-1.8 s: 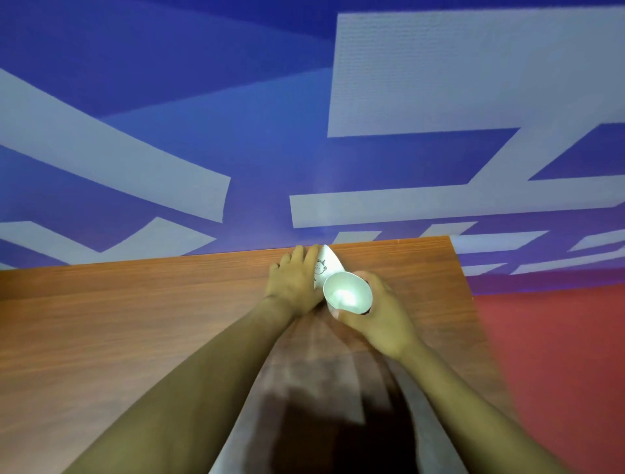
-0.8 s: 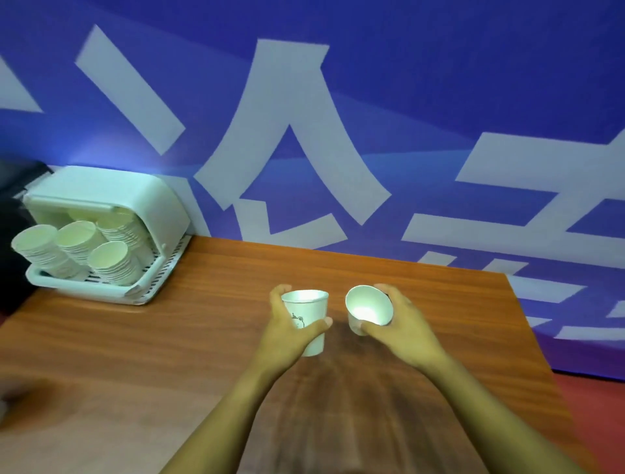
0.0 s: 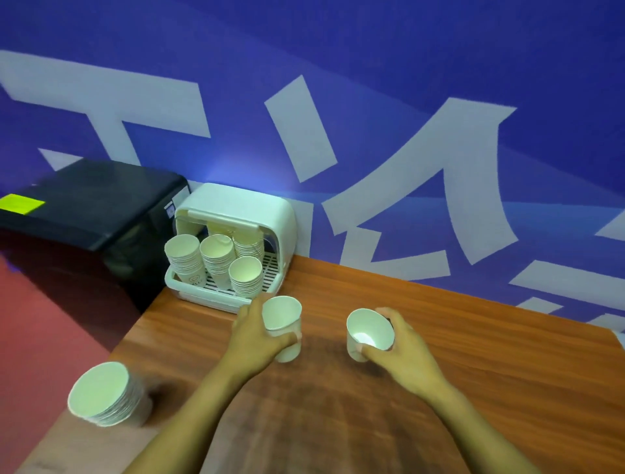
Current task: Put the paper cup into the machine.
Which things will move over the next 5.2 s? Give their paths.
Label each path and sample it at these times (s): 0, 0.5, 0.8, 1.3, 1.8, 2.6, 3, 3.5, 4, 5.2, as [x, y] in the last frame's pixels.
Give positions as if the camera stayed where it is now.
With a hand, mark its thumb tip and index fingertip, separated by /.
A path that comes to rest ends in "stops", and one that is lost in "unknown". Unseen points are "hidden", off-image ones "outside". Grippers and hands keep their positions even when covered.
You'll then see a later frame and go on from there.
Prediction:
white paper cup with print: [283, 327] [235, 277] [216, 243] [232, 260] [222, 260] hidden hidden hidden hidden hidden
white paper cup: [368, 334] [341, 311] [310, 297] [309, 295] [238, 241] [235, 264] [235, 264] [235, 262] [250, 255] [222, 248]
short stack of paper cups: [246, 278] [246, 278] [246, 278] [246, 278] [246, 278] [246, 278] [246, 278] [247, 275] [267, 272] [279, 264]
left hand: [297, 338]/[278, 297] [254, 295]/[233, 260] [239, 259]/[220, 227] [238, 283]/[232, 243] [206, 275]/[200, 240] [194, 276]/[191, 245] [174, 297]/[176, 265] [184, 294]/[187, 264] [202, 258]/[213, 255] [80, 409]/[127, 363]
right hand: [356, 347]/[371, 310] [332, 322]/[345, 290] [299, 302]/[319, 275] [296, 300]/[322, 275] [223, 250]/[248, 223] [232, 289]/[254, 265] [230, 304]/[255, 281] [222, 276]/[251, 259] [240, 266]/[273, 264] [124, 424]/[144, 367]

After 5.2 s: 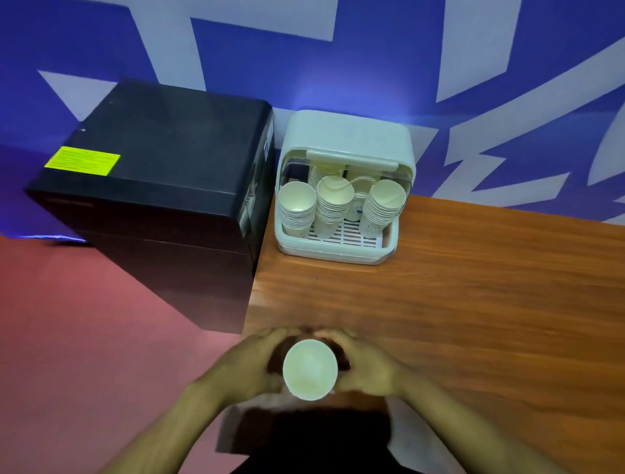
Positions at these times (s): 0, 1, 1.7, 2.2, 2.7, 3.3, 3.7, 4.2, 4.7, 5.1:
short stack of paper cups: [382, 207] [382, 207] [382, 207] [387, 199] [387, 201] [389, 200] [385, 191] [387, 182] [382, 180] [384, 168]
stack of white paper cups: [311, 369] [383, 205] [370, 206] [362, 211] [361, 214] [362, 218] [369, 217] [368, 215] [366, 214] [371, 209]
stack of white paper cups: [332, 204] [332, 204] [332, 204] [335, 205] [333, 204] [337, 203] [336, 215] [336, 217] [337, 207] [339, 200]
stack of white paper cups: [297, 207] [297, 207] [297, 207] [297, 207] [297, 207] [297, 207] [297, 207] [285, 205] [286, 201] [292, 193]
left hand: [287, 385]/[307, 333] [363, 231]/[360, 201] [347, 217]/[349, 197] [340, 187]/[333, 170] [334, 181]/[323, 170] [357, 205]/[340, 176] [343, 202]/[336, 181] [344, 197]/[327, 183] [349, 194]/[328, 179] [347, 215]/[337, 174]
right hand: [330, 390]/[314, 332] [368, 240]/[386, 196] [364, 226]/[384, 200] [354, 202]/[358, 176] [353, 209]/[357, 188] [355, 208]/[351, 194] [361, 207]/[353, 185] [362, 203]/[367, 195] [362, 201]/[363, 184] [356, 217]/[377, 187]

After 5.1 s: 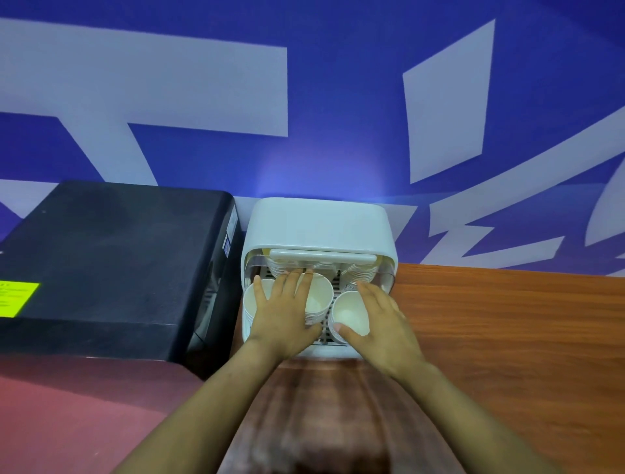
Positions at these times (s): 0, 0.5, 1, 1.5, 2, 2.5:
stack of white paper cups: [350, 317] [359, 298] stops
stack of white paper cups: [257, 300] [259, 302] [265, 302] [278, 289] [279, 303] [279, 303]
left hand: [324, 318]/[310, 267] [325, 309]/[317, 261] [281, 314]/[278, 290] [278, 304]/[286, 295] [302, 283]/[297, 275] [299, 256]/[303, 241]
right hand: [333, 326]/[357, 279] [353, 310]/[371, 267] [368, 335]/[365, 312] [376, 325]/[366, 314] [359, 292]/[361, 283] [363, 270]/[358, 245]

